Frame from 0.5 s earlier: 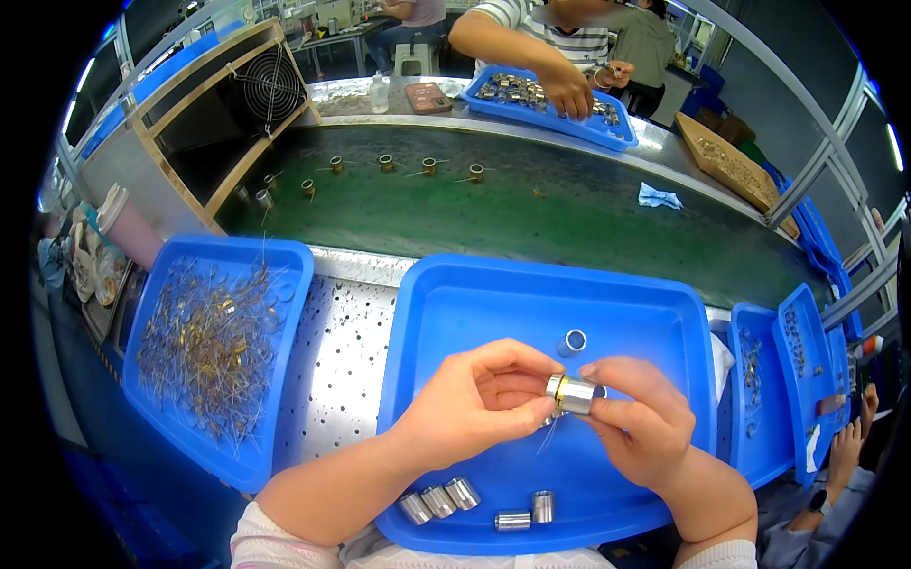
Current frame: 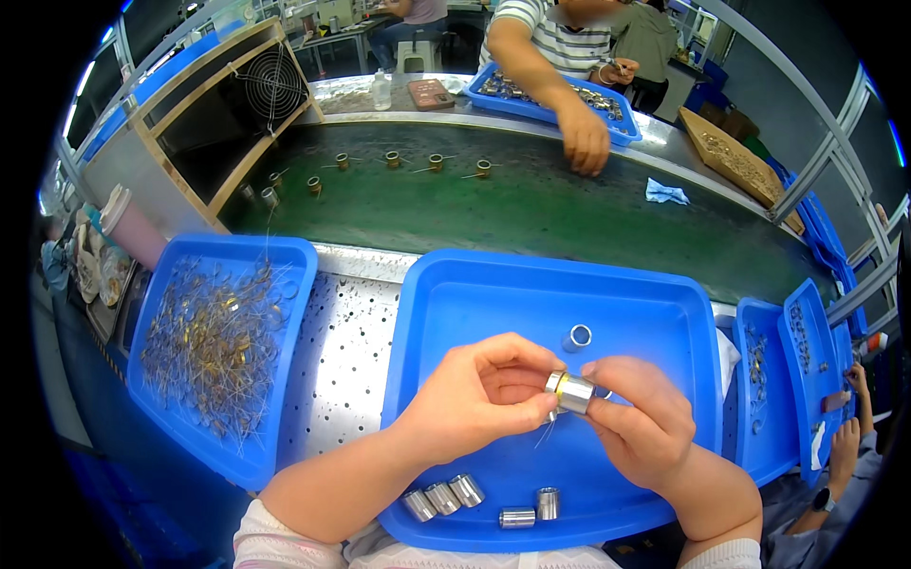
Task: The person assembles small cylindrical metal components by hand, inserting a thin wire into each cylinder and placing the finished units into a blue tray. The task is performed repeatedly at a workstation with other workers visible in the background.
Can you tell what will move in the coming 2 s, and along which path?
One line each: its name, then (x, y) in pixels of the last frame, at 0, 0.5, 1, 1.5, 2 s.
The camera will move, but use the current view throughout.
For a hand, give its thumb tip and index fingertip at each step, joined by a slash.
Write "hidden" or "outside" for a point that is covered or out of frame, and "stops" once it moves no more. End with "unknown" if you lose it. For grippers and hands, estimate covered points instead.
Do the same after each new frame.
silver metal cylinder with yellow ring and wire: (569, 393) (562, 392) (589, 375) (583, 381) (584, 385)
left hand: (548, 406)/(557, 368) (553, 404)/(555, 369) (539, 373)/(551, 347) (555, 408)/(562, 357) (559, 408)/(564, 365)
right hand: (584, 411)/(595, 398) (580, 409)/(590, 398) (592, 393)/(609, 385) (583, 411)/(596, 388) (583, 405)/(598, 392)

